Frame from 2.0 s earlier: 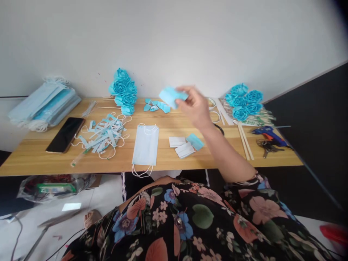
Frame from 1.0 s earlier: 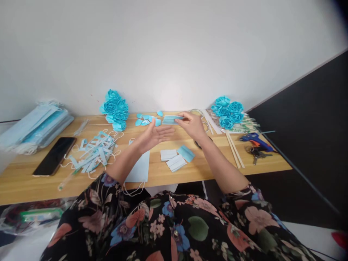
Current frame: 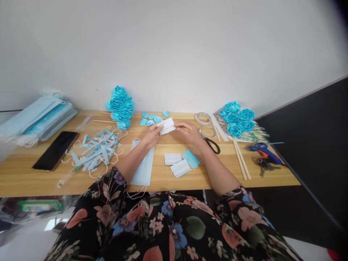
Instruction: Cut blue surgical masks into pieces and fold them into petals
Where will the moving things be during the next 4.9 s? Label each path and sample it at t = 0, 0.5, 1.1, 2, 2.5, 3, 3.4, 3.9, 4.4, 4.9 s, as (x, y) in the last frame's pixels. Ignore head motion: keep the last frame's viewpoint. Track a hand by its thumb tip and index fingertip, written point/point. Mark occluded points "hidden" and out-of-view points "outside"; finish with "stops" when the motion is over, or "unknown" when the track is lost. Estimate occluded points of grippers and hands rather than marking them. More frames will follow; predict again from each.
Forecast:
left hand: (166, 126)/(167, 123) (168, 128)/(169, 125) (167, 126)/(169, 126) (170, 132)/(169, 126) (168, 128)/(168, 125) (171, 130)/(170, 123) (172, 134)/(170, 124) (169, 135)/(171, 125) (173, 131)/(171, 126) (169, 127)/(167, 131)
right hand: (177, 129)/(174, 127) (175, 131)/(174, 131) (175, 130)/(177, 131) (174, 132)/(174, 131) (173, 134)/(172, 135) (174, 133)/(174, 134) (174, 133)/(173, 135) (173, 135)/(170, 123) (174, 133)/(172, 122) (180, 130)/(176, 118)

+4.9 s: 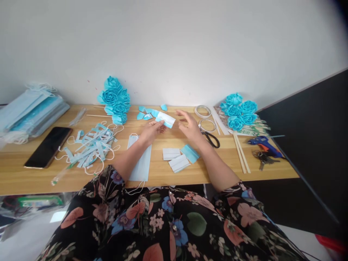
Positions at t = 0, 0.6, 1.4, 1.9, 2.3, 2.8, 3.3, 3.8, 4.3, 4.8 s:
blue and white mask piece: (165, 120) (167, 121) (167, 122) (168, 124) (170, 122) (172, 128) (171, 124) (168, 118) stops
left hand: (166, 121)/(165, 125) (168, 123)/(167, 127) (171, 127)/(169, 131) (172, 128)/(168, 132) (172, 124)/(167, 127) (174, 129)/(169, 134) (170, 124)/(166, 131) (167, 121)/(167, 127) (166, 121)/(165, 127) (168, 126)/(165, 129)
right hand: (179, 123)/(174, 111) (170, 128)/(167, 129) (172, 125)/(172, 119) (171, 127)/(170, 123) (171, 127)/(175, 128) (172, 126)/(171, 125) (171, 125)/(171, 120) (168, 129)/(170, 124) (171, 127)/(170, 127) (172, 124)/(173, 124)

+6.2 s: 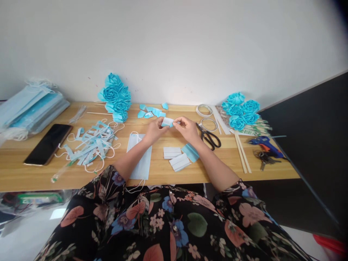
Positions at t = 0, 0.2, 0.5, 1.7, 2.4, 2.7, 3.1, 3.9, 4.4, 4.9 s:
left hand: (169, 127)/(168, 123) (169, 127)/(168, 122) (167, 122)/(166, 114) (170, 121)/(168, 130) (172, 124)/(170, 129) (169, 125)/(168, 130) (168, 125)/(166, 128) (172, 125)/(169, 125) (167, 119)/(162, 122) (168, 118)/(168, 121)
right hand: (174, 124)/(174, 124) (174, 124)/(174, 124) (172, 125)/(172, 123) (174, 123)/(174, 122) (173, 124)/(175, 126) (172, 125)/(173, 126) (172, 125)/(170, 125) (173, 124)/(172, 122) (168, 129)/(170, 121) (173, 125)/(170, 125)

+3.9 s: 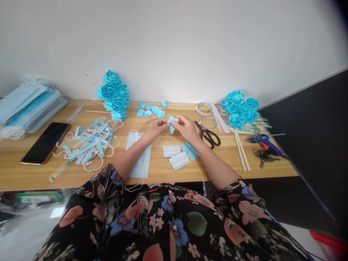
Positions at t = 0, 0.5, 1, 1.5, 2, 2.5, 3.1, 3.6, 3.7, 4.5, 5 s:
blue and white mask piece: (172, 123) (166, 117) (165, 117) (165, 117) (167, 119) (167, 118) (171, 118) (173, 124) (171, 125) (168, 126) (167, 127)
left hand: (172, 124)/(169, 123) (167, 117)/(162, 120) (167, 116)/(167, 119) (170, 121)/(168, 120) (171, 123)/(171, 121) (169, 123)/(166, 111) (172, 122)/(169, 121) (174, 125)/(169, 129) (173, 123)/(168, 127) (169, 120)/(166, 126) (171, 121)/(167, 125)
right hand: (172, 122)/(172, 120) (168, 128)/(169, 119) (172, 124)/(169, 124) (172, 124)/(170, 124) (173, 122)/(173, 121) (172, 124)/(171, 116) (172, 122)/(172, 121) (172, 122)/(173, 122) (173, 122)/(173, 122) (174, 124)/(171, 124) (173, 126)/(169, 125)

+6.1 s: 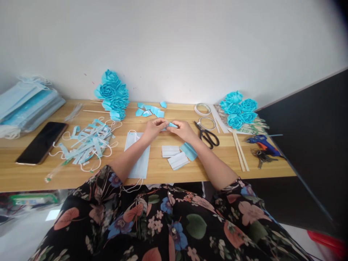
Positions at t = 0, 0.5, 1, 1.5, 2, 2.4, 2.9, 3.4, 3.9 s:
right hand: (167, 127)/(174, 131) (172, 122)/(177, 127) (175, 117)/(176, 125) (174, 118)/(175, 124) (171, 121)/(174, 127) (172, 120)/(174, 126) (176, 116)/(175, 120) (172, 121)/(172, 122) (172, 122)/(171, 123)

